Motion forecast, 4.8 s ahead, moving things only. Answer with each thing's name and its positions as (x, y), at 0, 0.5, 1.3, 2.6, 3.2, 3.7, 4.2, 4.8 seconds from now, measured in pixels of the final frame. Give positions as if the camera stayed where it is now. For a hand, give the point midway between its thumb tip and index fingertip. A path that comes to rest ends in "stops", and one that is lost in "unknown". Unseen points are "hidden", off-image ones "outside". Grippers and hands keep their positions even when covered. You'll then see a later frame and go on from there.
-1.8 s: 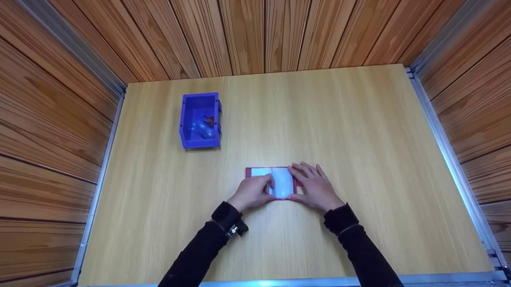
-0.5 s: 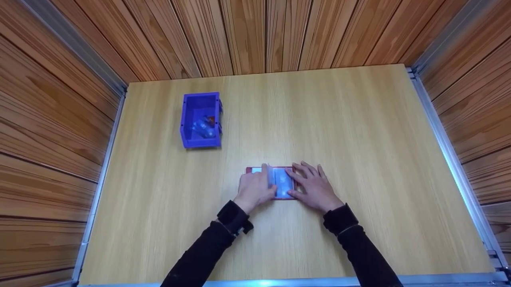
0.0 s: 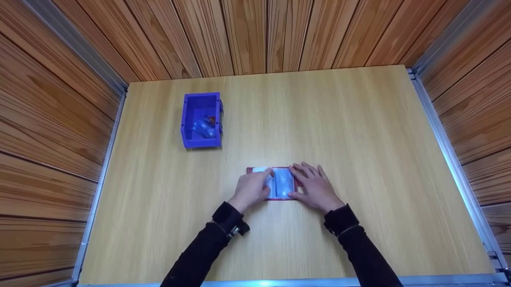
blue translucent protective film: (283, 183) (284, 183) (283, 184) (277, 183) (275, 183) (272, 182) (262, 175) (233, 151)
left hand: (273, 182) (276, 181) (281, 186) (275, 184) (273, 184) (270, 184) (258, 176) (231, 156)

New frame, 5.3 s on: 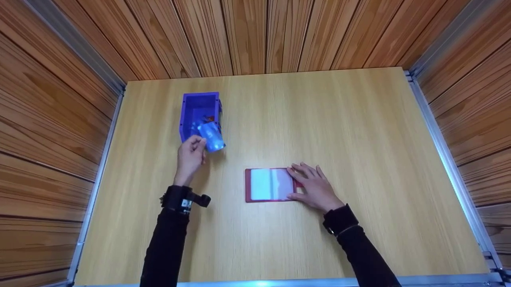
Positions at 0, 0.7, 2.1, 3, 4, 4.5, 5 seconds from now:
blue translucent protective film: (212, 136) (196, 125) (203, 128) hidden (203, 131) stops
left hand: (210, 143) (194, 130) (200, 137) (207, 128) (276, 193) (276, 193) (277, 188)

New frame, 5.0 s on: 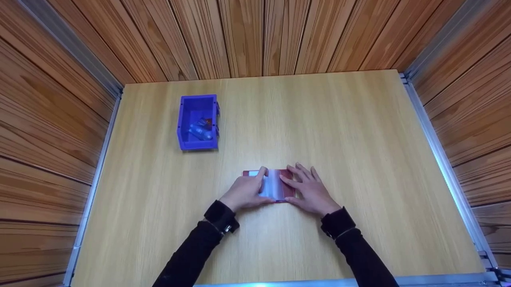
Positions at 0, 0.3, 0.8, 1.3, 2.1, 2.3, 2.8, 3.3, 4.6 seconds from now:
left hand: (275, 189) (280, 190) (285, 197) (281, 191) (262, 185) (262, 184) (269, 188) (267, 184) unknown

